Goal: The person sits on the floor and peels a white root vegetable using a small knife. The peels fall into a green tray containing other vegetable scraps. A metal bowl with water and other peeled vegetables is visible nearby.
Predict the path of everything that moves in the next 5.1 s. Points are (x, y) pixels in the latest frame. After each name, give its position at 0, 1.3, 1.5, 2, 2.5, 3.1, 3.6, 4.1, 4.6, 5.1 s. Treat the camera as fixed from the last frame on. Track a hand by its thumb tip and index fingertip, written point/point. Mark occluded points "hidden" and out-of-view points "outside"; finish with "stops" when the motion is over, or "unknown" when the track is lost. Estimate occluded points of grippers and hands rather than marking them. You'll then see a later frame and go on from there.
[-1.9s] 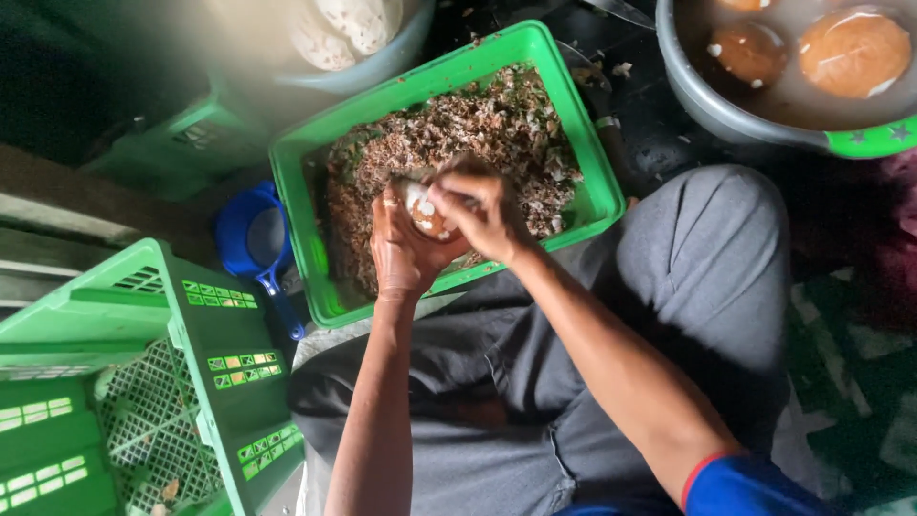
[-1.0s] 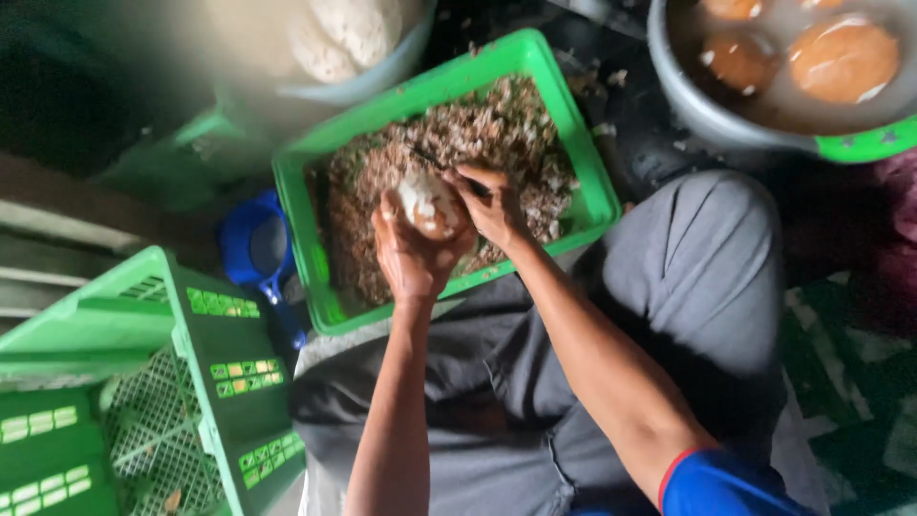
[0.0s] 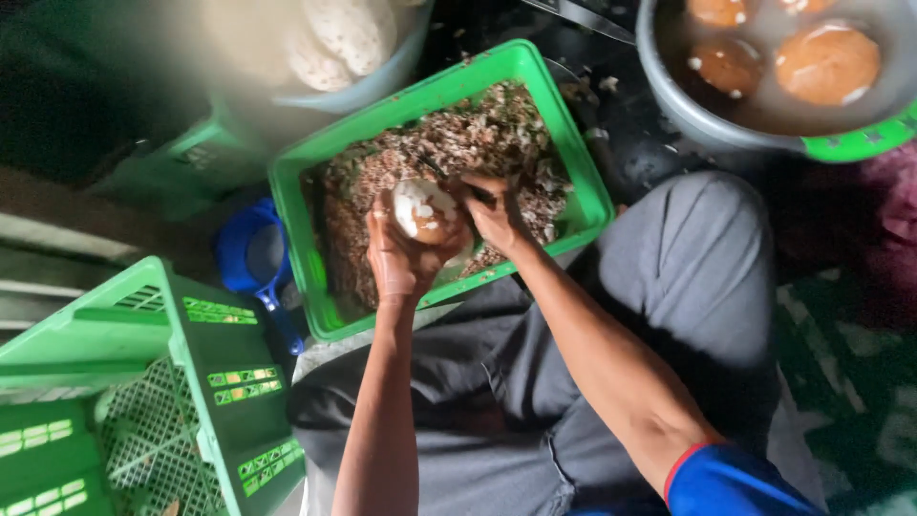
round white vegetable with brown skin: (427, 212) (420, 213) (407, 217) (408, 209) (416, 221) (416, 220) (414, 222) (414, 215) (417, 206) (422, 206)
small dark knife: (456, 182) (448, 164) (404, 190) (408, 170) (429, 175) (400, 186) (387, 196) (405, 170) (402, 176) (431, 176)
left hand: (465, 243)/(382, 188) (454, 235)/(386, 179) (452, 223)/(382, 196) (456, 225)/(375, 197) (445, 234)/(374, 186) (452, 228)/(390, 201) (451, 230)/(392, 205) (452, 228)/(385, 198) (460, 230)/(388, 191) (460, 233)/(384, 196)
right hand: (439, 179)/(445, 182) (449, 173)/(451, 178) (422, 196)/(421, 186) (401, 187)/(411, 168) (433, 182)/(445, 174) (404, 198)/(406, 193) (400, 198)/(398, 196) (416, 182)/(417, 174) (412, 191)/(415, 181) (430, 200)/(428, 183)

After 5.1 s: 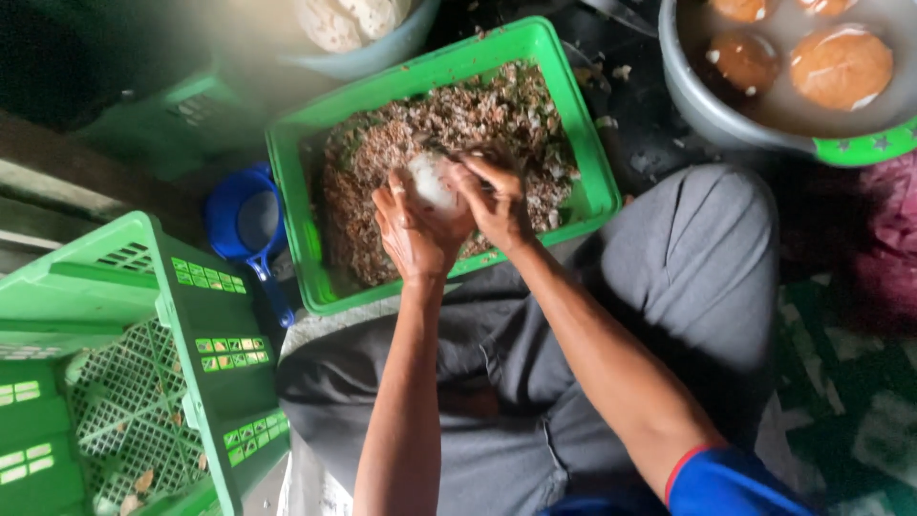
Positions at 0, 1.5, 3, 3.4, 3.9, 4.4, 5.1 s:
round white vegetable with brown skin: (436, 188) (437, 196) (442, 196) (441, 205) (434, 203) (424, 193) (426, 194)
small dark knife: (450, 156) (491, 124) (452, 152) (482, 129) (478, 140) (472, 134) (420, 159)
left hand: (473, 218)/(398, 175) (469, 232)/(400, 165) (461, 217)/(403, 167) (461, 243)/(417, 159) (457, 242)/(411, 152) (463, 221)/(408, 154) (459, 219)/(402, 152)
right hand: (448, 180)/(446, 163) (488, 132)/(482, 140) (443, 159)/(450, 152) (482, 141)/(476, 143) (484, 143)/(482, 150) (477, 149)/(475, 149) (433, 176)/(431, 171)

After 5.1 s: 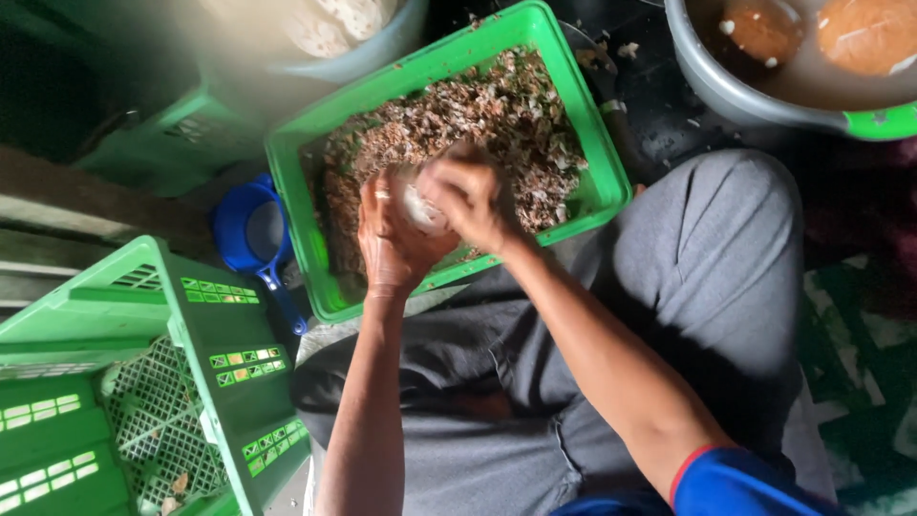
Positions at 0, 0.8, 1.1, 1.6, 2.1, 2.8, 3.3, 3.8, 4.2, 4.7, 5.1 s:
small dark knife: (413, 172) (417, 173) (419, 173) (418, 168) (413, 170) (441, 169) (426, 171) (461, 132) (422, 158) (424, 144) (434, 143)
left hand: (458, 230)/(395, 165) (460, 219)/(385, 172) (464, 217)/(385, 165) (464, 207)/(381, 172) (456, 207)/(386, 175) (458, 205)/(379, 171) (464, 210)/(386, 172) (467, 211)/(382, 167) stops
right hand: (426, 189)/(425, 184) (435, 183)/(435, 169) (426, 172)/(430, 171) (424, 164)/(427, 175) (415, 183)/(423, 162) (437, 178)/(445, 171) (428, 168)/(434, 162) (466, 154)/(465, 151) (429, 171)/(431, 161) (425, 150)/(424, 156) (440, 157)/(442, 162)

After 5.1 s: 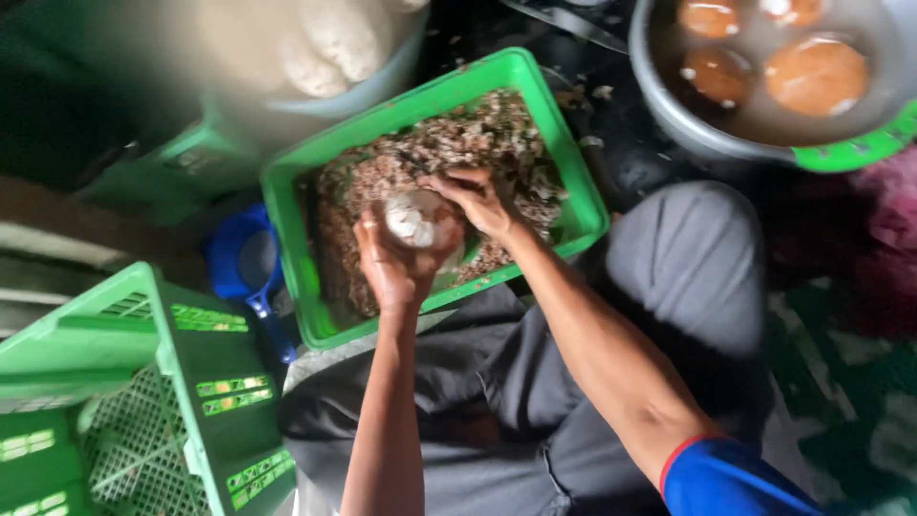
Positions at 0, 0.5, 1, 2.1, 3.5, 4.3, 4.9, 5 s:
round white vegetable with brown skin: (417, 221) (419, 220) (415, 212) (418, 221) (411, 225) (421, 233) (415, 226) (411, 244)
small dark knife: (423, 172) (410, 185) (424, 169) (418, 188) hidden (461, 149) (387, 184) (368, 233)
left hand: (456, 241)/(380, 199) (459, 244)/(378, 214) (457, 238)/(377, 205) (458, 246)/(389, 192) (463, 240)/(379, 208) (446, 260)/(387, 191) stops
right hand: (428, 185)/(430, 190) (419, 206)/(422, 203) (432, 188)/(434, 185) (428, 202)/(421, 198) (389, 214)/(392, 220) (462, 159)/(460, 162) (404, 204)/(410, 205) (394, 214)/(401, 220)

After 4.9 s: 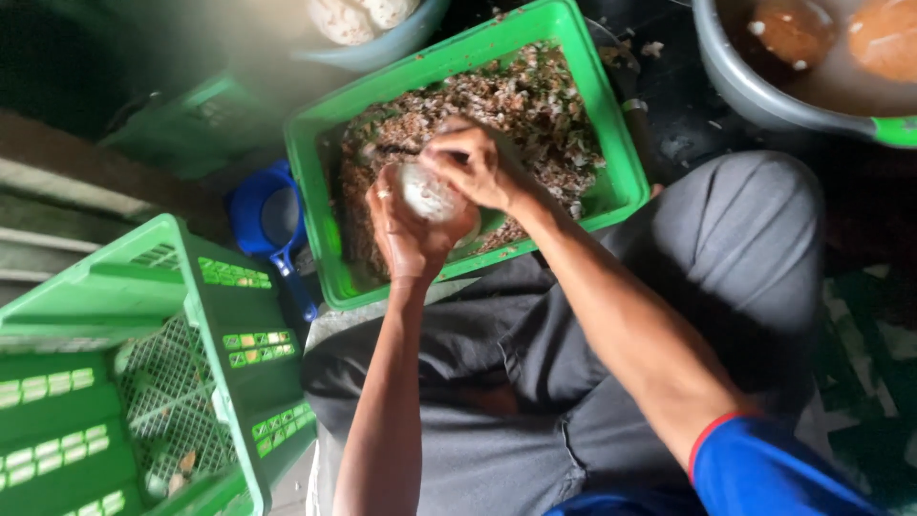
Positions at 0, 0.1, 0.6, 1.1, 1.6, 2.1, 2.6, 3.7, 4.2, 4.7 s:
round white vegetable with brown skin: (433, 196) (428, 215) (431, 216) (422, 206) (420, 184) (421, 196) (421, 185) (425, 206) (419, 202) (424, 198)
small dark knife: (405, 151) (385, 203) (439, 165) (399, 169) (412, 160) (426, 151) (439, 143) (420, 172) (406, 171) hidden
left hand: (467, 233)/(392, 172) (465, 235)/(390, 174) (457, 244)/(396, 162) (471, 231)/(399, 160) (452, 217)/(389, 160) (462, 226)/(388, 169) (462, 219)/(386, 155) (468, 229)/(380, 149) (460, 220)/(385, 186) (467, 210)/(380, 172)
right hand: (423, 172)/(429, 174) (412, 184)/(419, 190) (452, 175)/(446, 177) (414, 187)/(413, 182) (423, 181)/(425, 182) (440, 190)/(440, 186) (446, 175)/(446, 191) (441, 177)/(439, 181) (415, 183)/(424, 176) (435, 167)/(439, 164)

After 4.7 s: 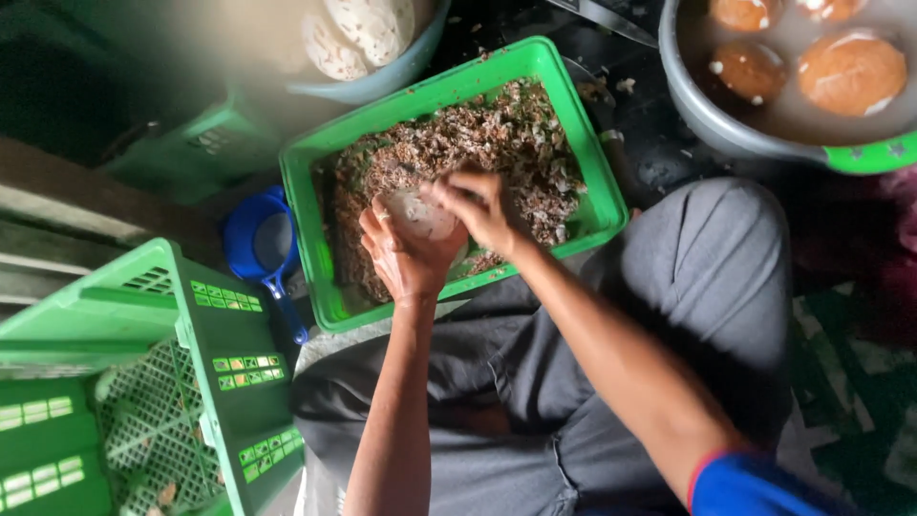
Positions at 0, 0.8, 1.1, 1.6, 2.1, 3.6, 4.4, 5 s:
round white vegetable with brown skin: (423, 216) (422, 211) (425, 200) (426, 220) (424, 217) (431, 220) (431, 212) (433, 188)
small dark knife: hidden hidden (413, 156) (430, 181) (488, 159) hidden (419, 168) hidden
left hand: (463, 228)/(381, 192) (458, 236)/(383, 198) (462, 234)/(382, 195) (457, 237)/(382, 200) (467, 235)/(379, 198) (469, 244)/(403, 195) (465, 223)/(389, 192) (476, 222)/(397, 191)
right hand: (433, 188)/(437, 185) (435, 193)/(435, 198) (404, 187)/(410, 197) (425, 195)/(423, 186) (488, 176)/(485, 175) (407, 187)/(413, 183) (422, 181)/(425, 171) (438, 175)/(446, 169)

